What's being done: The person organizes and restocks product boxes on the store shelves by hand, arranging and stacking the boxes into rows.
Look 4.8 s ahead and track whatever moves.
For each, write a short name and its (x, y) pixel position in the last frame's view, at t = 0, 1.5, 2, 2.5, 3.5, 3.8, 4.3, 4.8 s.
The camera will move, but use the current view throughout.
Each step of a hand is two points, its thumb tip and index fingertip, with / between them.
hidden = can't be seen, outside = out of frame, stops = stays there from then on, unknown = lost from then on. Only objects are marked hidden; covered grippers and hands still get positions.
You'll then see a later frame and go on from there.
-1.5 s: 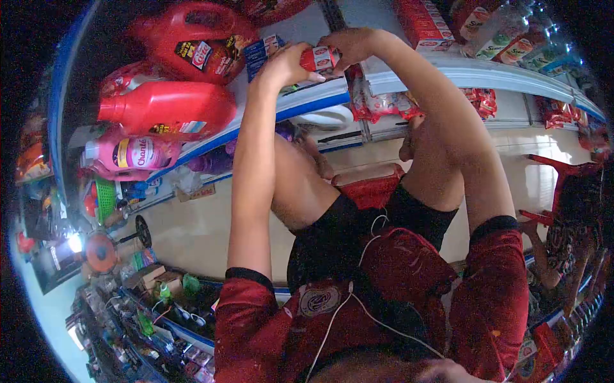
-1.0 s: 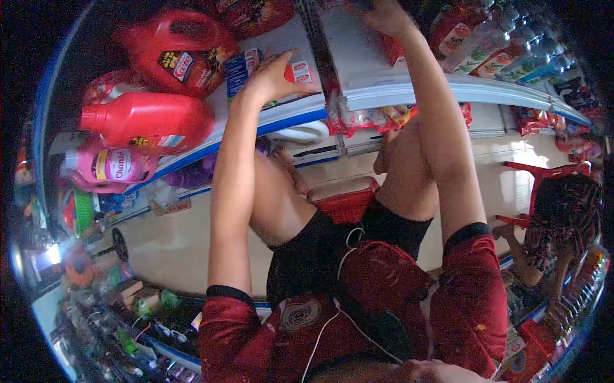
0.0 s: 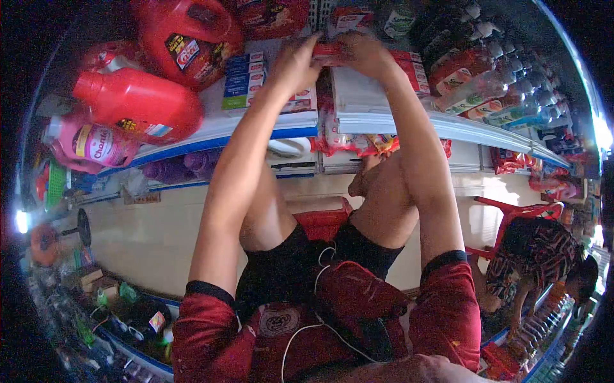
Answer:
red soap box: (329, 53) (289, 73) stops
red soap box: hidden hidden (386, 57) (341, 45) (285, 62) stops
left hand: (325, 60)/(320, 36) (285, 73)/(278, 64) (375, 85)/(371, 56) (334, 52)/(327, 29) (276, 74)/(265, 55) (280, 71)/(273, 50) (282, 70)/(272, 56) (277, 62)/(274, 53)
right hand: (339, 60)/(339, 43) (378, 37)/(378, 27) (385, 53)/(392, 47) (351, 51)/(348, 36) (298, 64)/(300, 53) (297, 68)/(296, 58) (298, 66)/(297, 55) (300, 59)/(296, 52)

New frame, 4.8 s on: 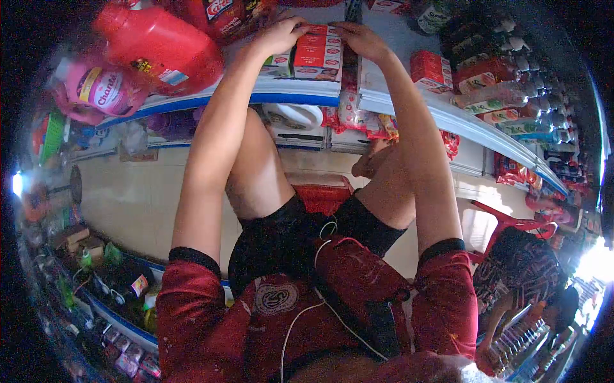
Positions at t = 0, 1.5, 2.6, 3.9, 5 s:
red soap box: (429, 58) (429, 58) (383, 22) (328, 22) (331, 22)
left hand: (309, 28)/(307, 20) (293, 21)/(296, 14) (375, 29)/(382, 13) (318, 21)/(315, 13) (423, 72)/(414, 48)
right hand: (333, 30)/(329, 24) (440, 46)/(441, 39) (385, 28)/(388, 19) (338, 23)/(330, 17) (439, 62)/(438, 54)

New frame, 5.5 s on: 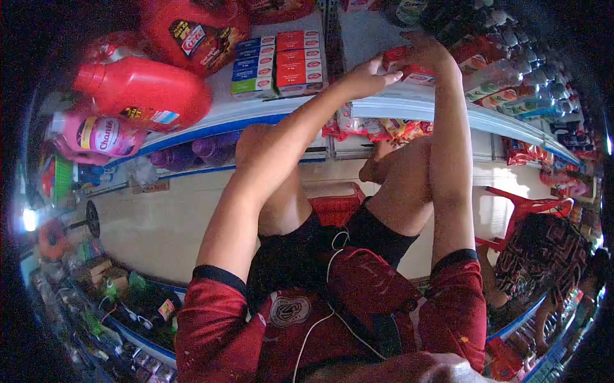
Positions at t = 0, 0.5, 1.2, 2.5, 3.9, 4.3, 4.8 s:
red soap box: (399, 57) (335, 8) (300, 26) stops
red soap box: (419, 75) (419, 75) (419, 75) (419, 75) (298, 12) (301, 19) (298, 20)
left hand: (403, 77)/(393, 59) (335, 23)/outside (291, 32)/(284, 18) (306, 33)/(304, 14) (293, 30)/(279, 12) (298, 28)/(281, 14) (265, 41)/(262, 35)
right hand: (395, 69)/(396, 39) (351, 15)/outside (314, 30)/(306, 19) (325, 51)/(333, 22) (304, 18)/(310, 3) (308, 20)/(312, 11) (326, 23)/(327, 11)

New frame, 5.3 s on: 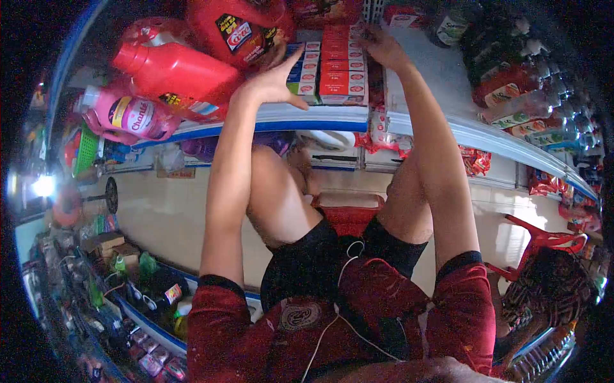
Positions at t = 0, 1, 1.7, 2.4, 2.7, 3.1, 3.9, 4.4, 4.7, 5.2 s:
red soap box: (342, 37) (342, 37) (342, 37) (342, 37) (342, 37) (342, 37) (348, 36) (440, 50) (469, 77) (464, 86)
red soap box: (342, 30) (342, 30) (353, 34) (449, 88) (441, 84) (450, 92) (462, 98) stops
right hand: (349, 42)/(355, 30) (349, 37)/(357, 24) (359, 40)/(362, 28) (453, 100)/(453, 83) (431, 95)/(432, 86) (432, 98)/(433, 92) (370, 66)/(365, 44) (441, 48)/(438, 32) (474, 76)/(474, 64) (470, 100)/(464, 83)

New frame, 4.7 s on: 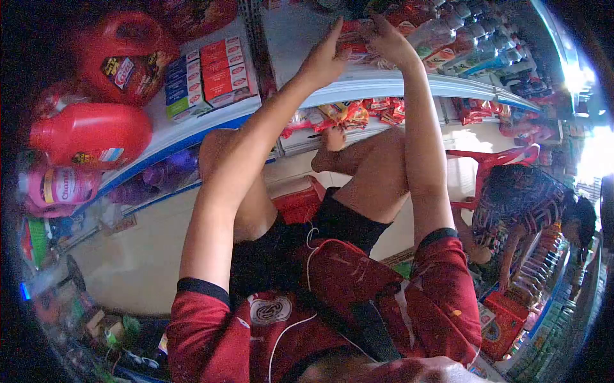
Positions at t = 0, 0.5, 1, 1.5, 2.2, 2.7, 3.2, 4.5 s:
red soap box: (220, 45) (220, 45) (220, 45) (220, 45) (220, 45) (218, 46) (234, 37) (342, 33)
red soap box: (356, 31) (353, 41) (350, 39) (345, 39) stops
left hand: (353, 54)/(339, 20) (350, 60)/(338, 28) (347, 59)/(351, 43) (343, 60)/(346, 44) (342, 65)/(346, 42) (217, 52)/(205, 38) (231, 41)/(221, 29) (347, 59)/(346, 41)
right hand: (362, 28)/(361, 17) (365, 53)/(355, 39) (364, 45)/(359, 35) (355, 45)/(353, 37) (360, 51)/(350, 39) (235, 61)/(227, 51) (233, 56)/(240, 44) (355, 43)/(346, 36)

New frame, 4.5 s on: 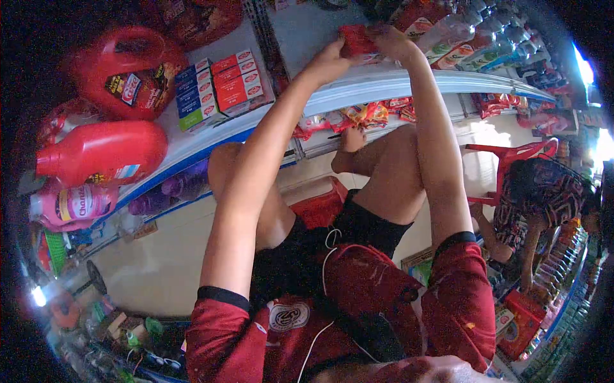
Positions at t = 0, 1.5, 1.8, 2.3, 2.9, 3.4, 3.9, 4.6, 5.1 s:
red soap box: (235, 73) (235, 73) (235, 73) (235, 73) (235, 73) (231, 73) (252, 58) (356, 8) (352, 17)
red soap box: (232, 61) outside (362, 15) (353, 26) (351, 27) (351, 27) (351, 27) (351, 27) hidden
left hand: (365, 60)/(362, 41) (330, 29)/(310, 3) (362, 31)/(350, 12) (365, 42)/(359, 28) (320, 41)/(310, 32) (227, 74)/(224, 67) (247, 39)/(238, 24) (367, 30)/(346, 4) (365, 45)/(351, 15)
right hand: (370, 42)/(360, 34) (340, 1)/outside (369, 21)/(370, 15) (359, 29)/(361, 24) (325, 18)/(313, 1) (242, 74)/(238, 60) (251, 64)/(253, 52) (369, 7)/outside (356, 15)/(357, 2)

